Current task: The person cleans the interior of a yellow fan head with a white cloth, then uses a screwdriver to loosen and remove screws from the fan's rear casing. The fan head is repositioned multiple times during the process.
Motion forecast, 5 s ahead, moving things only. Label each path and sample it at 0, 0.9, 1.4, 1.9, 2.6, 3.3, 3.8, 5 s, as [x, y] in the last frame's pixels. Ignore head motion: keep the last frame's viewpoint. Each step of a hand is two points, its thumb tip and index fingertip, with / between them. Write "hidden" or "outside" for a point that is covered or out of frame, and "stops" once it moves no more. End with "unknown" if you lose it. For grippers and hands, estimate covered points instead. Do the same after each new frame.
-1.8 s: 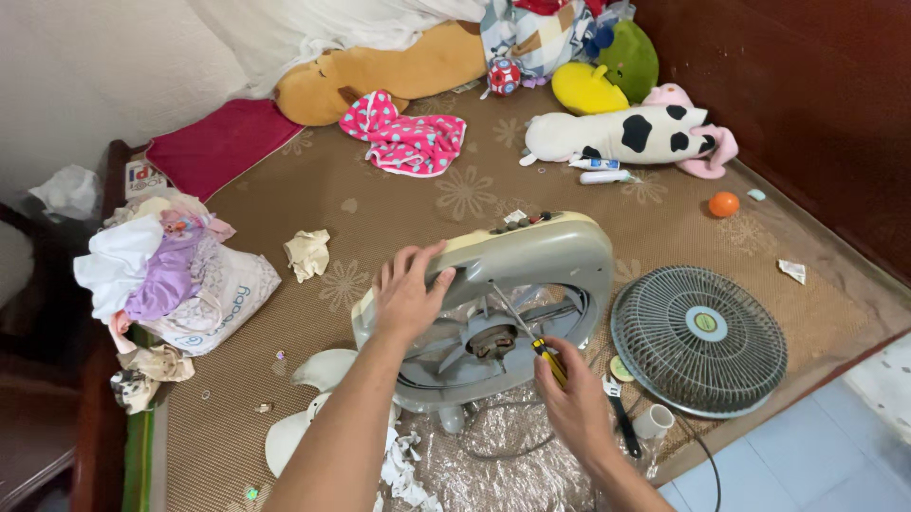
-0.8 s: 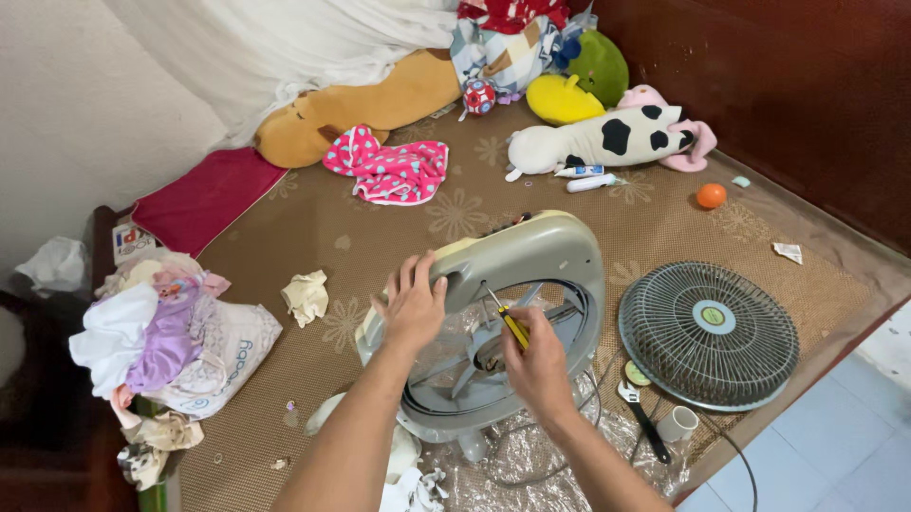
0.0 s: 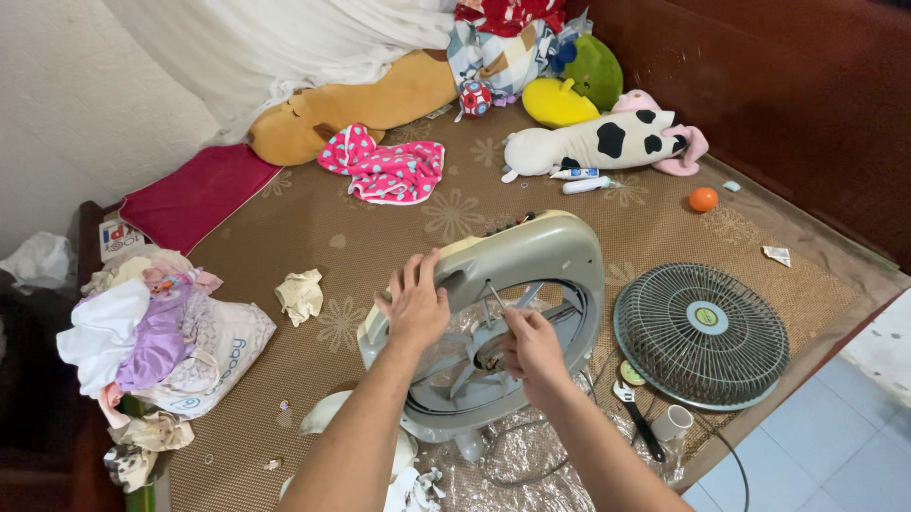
yellow-handled screwdriver: [507, 310] [504, 308] [503, 302] [507, 307] [509, 305] [514, 311] [514, 310] [519, 335]
left hand: [444, 294]/[433, 252] [445, 295]/[436, 252] [444, 294]/[435, 251] [445, 296]/[435, 251] [445, 293]/[434, 250] [446, 291]/[435, 249] [444, 293]/[434, 249] [449, 313]/[440, 265]
right hand: [510, 311]/[505, 316] [508, 303]/[499, 309] [502, 308]/[494, 310] [504, 305]/[513, 298] [512, 314]/[518, 310] [514, 323]/[522, 322] [515, 328]/[522, 321] [526, 347]/[527, 345]

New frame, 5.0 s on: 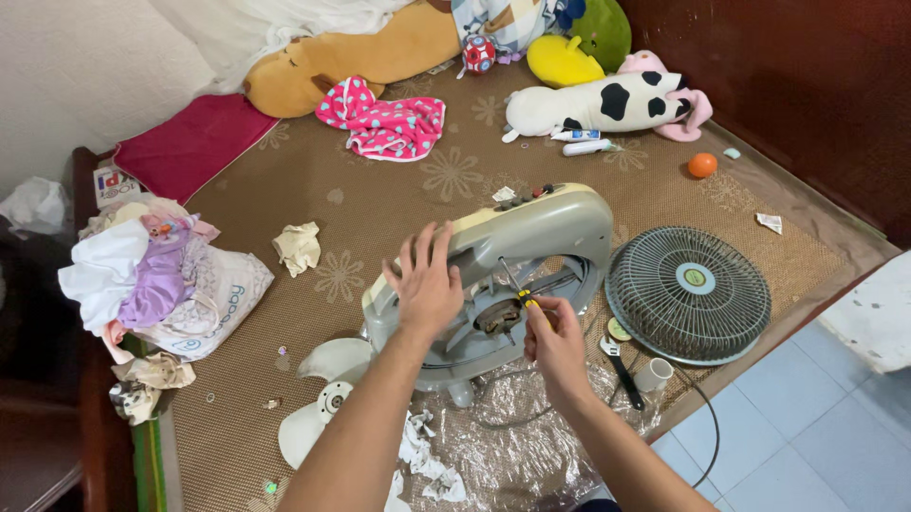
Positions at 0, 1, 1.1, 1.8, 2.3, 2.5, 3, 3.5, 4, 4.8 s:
yellow and grey fan body: [490, 289] [509, 301] stops
yellow-handled screwdriver: [524, 294] [561, 324] [565, 327] [562, 333] stops
left hand: [454, 273]/[447, 224] [535, 307]/[533, 309] [542, 303]/[547, 310] [537, 308]/[546, 305] [538, 303]/[544, 301] stops
right hand: [531, 306]/[531, 304] [574, 335]/[567, 334] [577, 332]/[572, 343] [584, 360]/[583, 367] [583, 360]/[580, 364] [590, 359]/[564, 370] [583, 356]/[562, 367] [583, 359]/[576, 365] [589, 353]/[569, 359] [581, 362]/[579, 358]

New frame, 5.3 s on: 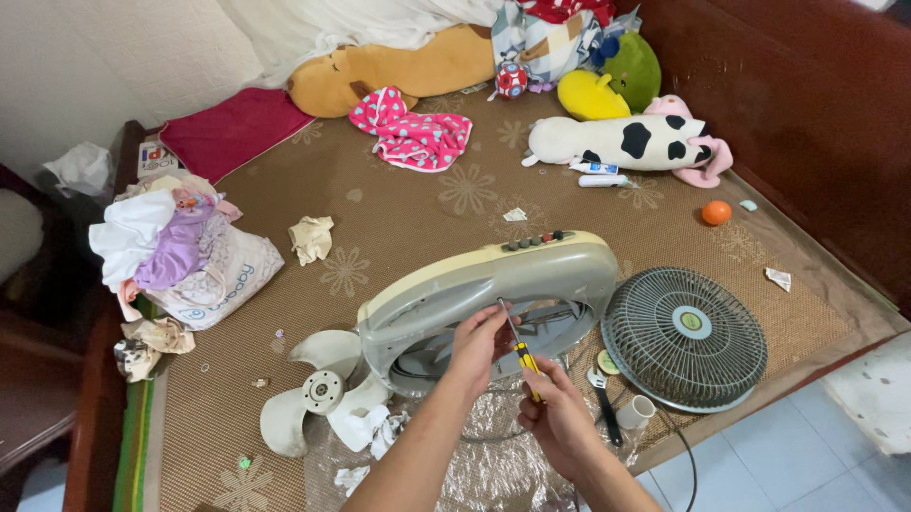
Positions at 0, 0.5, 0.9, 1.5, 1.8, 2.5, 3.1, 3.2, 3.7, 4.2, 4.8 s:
yellow-handled screwdriver: [521, 347] [530, 360] [518, 347] [520, 339] [516, 343] [519, 337] [521, 347] [519, 346] [518, 338] [512, 341] [543, 388]
left hand: [501, 311]/[509, 306] [500, 310]/[506, 308] [501, 311]/[514, 312] [502, 308]/[513, 318] [500, 308]/[511, 314] [500, 304]/[510, 307] [500, 310]/[508, 310] [499, 309]/[508, 311] [480, 263]/[458, 242] [481, 266]/[459, 251] [504, 285]/[466, 277]
right hand: [530, 372]/[526, 363] [536, 383]/[538, 373] [519, 373]/[523, 360] [526, 357]/[527, 358] [532, 355]/[523, 364] [525, 361]/[527, 354] [527, 362]/[521, 354] [529, 361]/[520, 356] [514, 349]/[520, 341] [523, 343]/[510, 342] [537, 368]/[527, 355]

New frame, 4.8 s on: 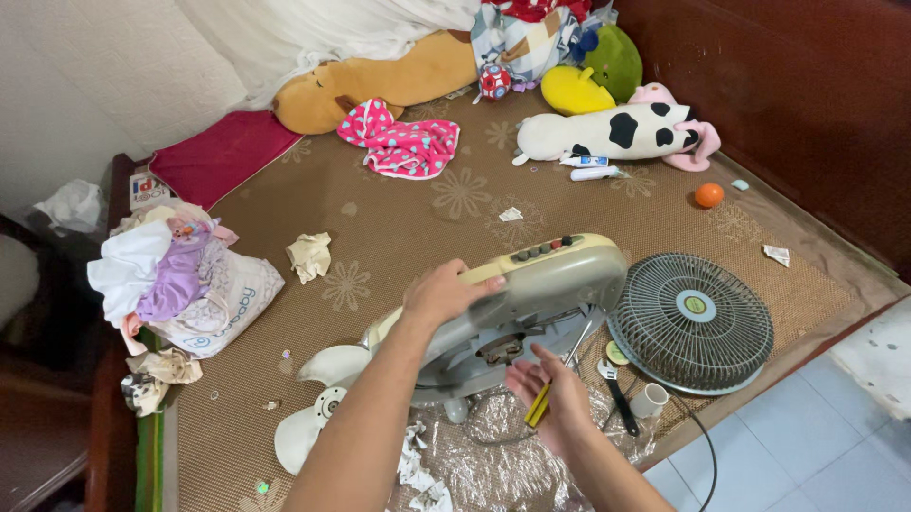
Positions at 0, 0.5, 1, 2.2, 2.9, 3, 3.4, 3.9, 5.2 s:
yellow and grey fan body: [495, 316] [509, 304] [499, 358] [479, 298] [475, 277] [474, 274] [474, 266] [474, 264] [470, 293]
yellow-handled screwdriver: [552, 384] [555, 355] [556, 418] [571, 420] [557, 417] [548, 425] [508, 465] [510, 474] [454, 378]
left hand: [504, 286]/[465, 281] [520, 305]/[481, 303] [542, 393]/[505, 379] [464, 265]/[439, 277] [457, 238]/[437, 247] [455, 237]/[435, 246] [453, 238]/[434, 251] [453, 238]/[435, 249] [396, 296]/[388, 289]
right hand: [544, 365]/[533, 353] [551, 337]/[539, 328] [556, 389]/[546, 386] [551, 408]/[536, 393] [539, 402]/[533, 405] [529, 414]/[525, 416] [488, 468]/[488, 467] [492, 474]/[491, 474] [457, 393]/[452, 374]

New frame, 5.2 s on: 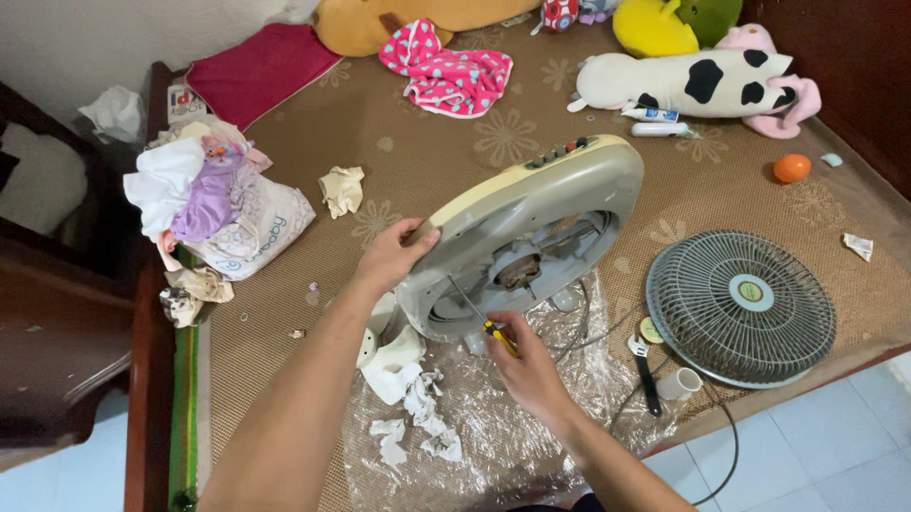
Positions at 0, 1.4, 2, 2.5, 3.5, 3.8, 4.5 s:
yellow-handled screwdriver: [488, 326] [478, 299] [477, 286] [473, 275] [467, 270] [466, 268] [473, 286]
left hand: [437, 233]/[428, 224] [436, 232]/[429, 202] [436, 233]/[429, 204] [435, 229]/[429, 199] [444, 210]/[439, 207] [447, 218]/[435, 211] [447, 219]/[438, 215]
right hand: [490, 341]/[486, 321] [476, 313]/[479, 292] [487, 284]/[478, 293] [478, 278]/[474, 269] [469, 271]/[465, 268] [473, 276]/[459, 269] [487, 288]/[472, 280]

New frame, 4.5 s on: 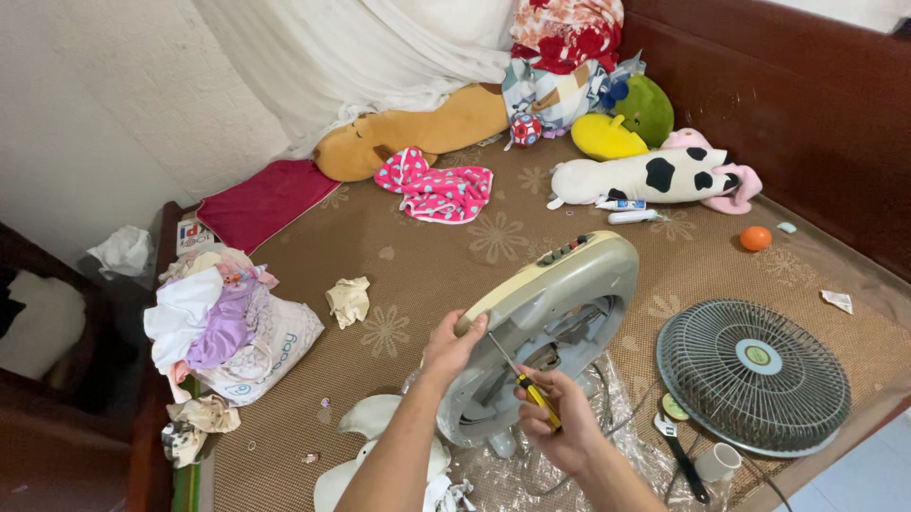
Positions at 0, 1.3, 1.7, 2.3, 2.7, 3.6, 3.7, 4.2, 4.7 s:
right hand: [536, 379]/[520, 373] [527, 385]/[527, 373] [532, 383]/[530, 379] [535, 383]/[533, 378] [535, 385]/[534, 382] [544, 385]/[540, 384] [541, 387]/[537, 387] [530, 390]/[532, 379] [540, 387]/[533, 387]

